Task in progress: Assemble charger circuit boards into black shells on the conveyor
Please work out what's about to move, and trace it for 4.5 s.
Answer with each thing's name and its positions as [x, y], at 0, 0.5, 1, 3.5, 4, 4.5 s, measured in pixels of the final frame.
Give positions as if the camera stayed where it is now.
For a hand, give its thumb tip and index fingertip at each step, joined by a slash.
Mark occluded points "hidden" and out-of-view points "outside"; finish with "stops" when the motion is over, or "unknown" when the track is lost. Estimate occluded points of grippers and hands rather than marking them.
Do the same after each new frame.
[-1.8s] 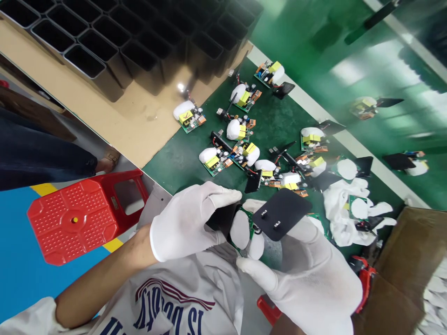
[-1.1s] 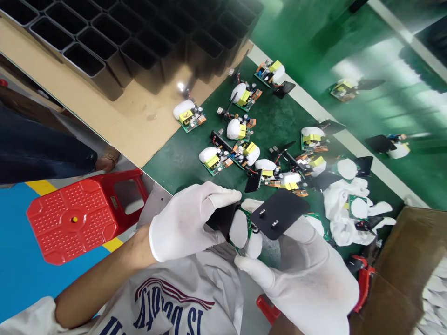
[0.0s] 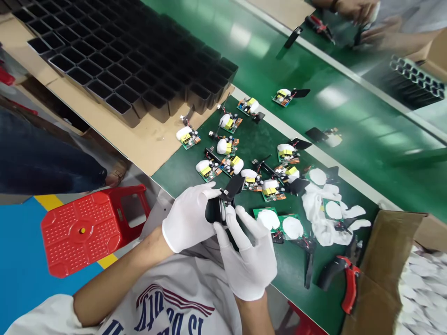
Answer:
circuit board with black plug cap: [283, 97] [283, 97] [283, 97] [207, 14] [237, 46] [284, 95]
left hand: [219, 211]/[218, 192] [218, 215]/[217, 219] [218, 213]/[221, 208] outside unknown
right hand: [222, 219]/[226, 206] [225, 227]/[223, 214] [231, 229]/[230, 216] [210, 25]/[217, 20] unknown

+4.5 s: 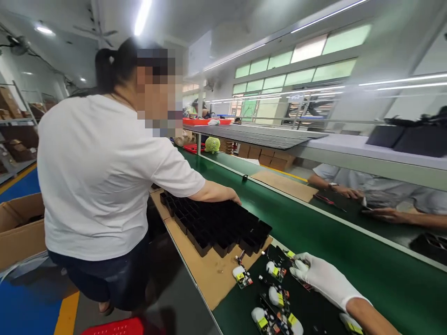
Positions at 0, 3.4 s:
circuit board with black plug cap: [300, 265] [295, 298]
left hand: [249, 195]/[240, 194] outside
right hand: [295, 268]/[293, 266] outside

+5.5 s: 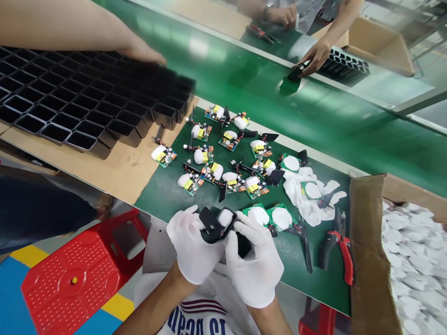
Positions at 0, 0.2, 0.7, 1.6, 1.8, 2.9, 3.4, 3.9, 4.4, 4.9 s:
black charger shell: [215, 229] [219, 230] [217, 230] [226, 240] [230, 239] [218, 240] [294, 95] [259, 53] stops
circuit board with black plug cap: [225, 219] [227, 221] [225, 221] [228, 227] [238, 221] [218, 234] [302, 77] [265, 44] stops
circuit board with black plug cap: [241, 122] [241, 122] [241, 122] [241, 122] [241, 122] [241, 122] [241, 122] [241, 122] [239, 117] [306, 111]
black charger shell: hidden hidden hidden hidden hidden hidden hidden hidden [157, 113] [210, 191]
left hand: [222, 221]/[206, 219] [219, 221]/[212, 224] [214, 224]/[210, 222] [218, 236]/[208, 229] [227, 239]/[213, 225] [206, 230]/[209, 216] [212, 224]/[216, 216] [210, 226]/[214, 220] [178, 116]/[166, 112] [216, 200]/[210, 208]
right hand: [232, 229]/[234, 224] [231, 232]/[239, 219] [219, 237]/[226, 216] [227, 244]/[235, 222] [234, 239]/[233, 225] [221, 227]/[227, 213] [293, 109]/[299, 103] [245, 119]/[242, 104] [239, 130]/[248, 125] [330, 81]/[288, 116]

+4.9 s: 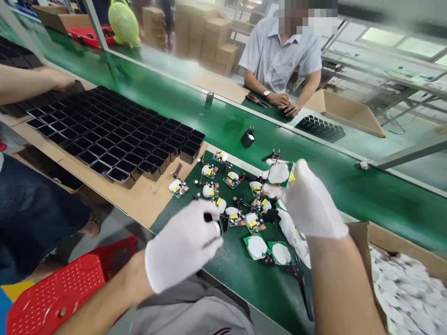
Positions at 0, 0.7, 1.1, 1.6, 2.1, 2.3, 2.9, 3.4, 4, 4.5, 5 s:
circuit board with black plug cap: [279, 174] [238, 258] [245, 256] [239, 255] [239, 267] [238, 272] [234, 270] [229, 266] [227, 264] [227, 264] [226, 268]
black charger shell: [215, 221] [213, 256] [212, 262] [218, 265] [222, 272] [222, 273] [219, 273] [220, 274] [220, 272] [218, 270] [217, 269]
left hand: [219, 230]/[214, 236] [216, 263]/[218, 234] [217, 264]/[212, 244] [227, 282]/[213, 265] [226, 280]/[229, 252] [222, 279]/[228, 251] [222, 280]/[229, 252] [226, 282]/[230, 255] [223, 282]/[230, 252] [222, 281]/[228, 252] [226, 271]/[223, 258]
right hand: [291, 159]/[271, 172] [241, 278]/[245, 246] [250, 276]/[250, 235] [245, 274]/[247, 242] unknown

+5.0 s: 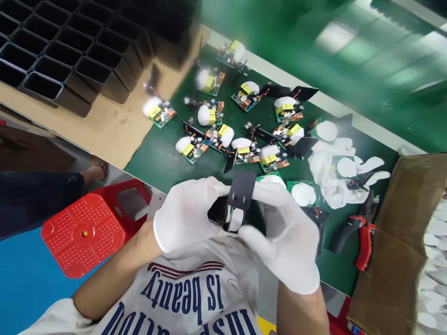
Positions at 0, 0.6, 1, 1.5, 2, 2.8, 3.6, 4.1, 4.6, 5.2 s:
circuit board with black plug cap: [233, 217] [227, 215] [228, 205] hidden hidden [229, 219] [236, 221] [240, 214] [236, 206] [232, 203]
black charger shell: [221, 212] [217, 212] [217, 209] [263, 221] [256, 215] [221, 228] [227, 227] [230, 216] [228, 213] [231, 210]
left hand: [232, 215]/[229, 201] [228, 213]/[234, 195] [226, 214]/[230, 191] [270, 234]/[269, 201] [247, 224]/[239, 192] [221, 206]/[227, 197] [223, 207]/[223, 195] [226, 205]/[224, 196] [225, 206]/[225, 197] [192, 220]/[177, 201]
right hand: [231, 216]/[242, 189] [261, 206]/[261, 200] [225, 226]/[225, 219] [272, 211]/[246, 199] [260, 224]/[282, 216] [238, 217]/[231, 204] [236, 217]/[255, 214] [236, 214]/[255, 221] [234, 214]/[234, 205] [230, 206]/[230, 200]

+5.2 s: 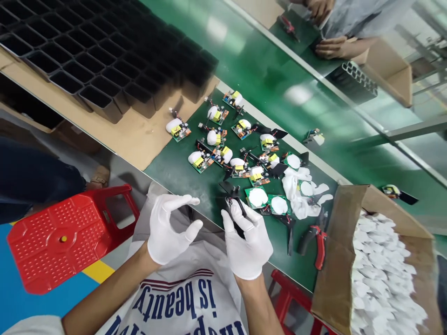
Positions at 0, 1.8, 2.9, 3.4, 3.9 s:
circuit board with black plug cap: [233, 204] [397, 96] hidden hidden hidden
black charger shell: [233, 209] [368, 117] hidden hidden hidden
black charger shell: hidden hidden [192, 84] [230, 174] [216, 194]
circuit board with black plug cap: [391, 192] [391, 192] hidden [388, 120] outside
left hand: [200, 217]/[192, 200] [211, 202]/[216, 196] [209, 93]/[203, 94] [222, 180]/[228, 183] [215, 197]/[220, 200]
right hand: [228, 209]/[231, 203] [334, 122]/[351, 118] [308, 84]/[314, 89] [333, 133]/[343, 135] [336, 133]/[348, 131]

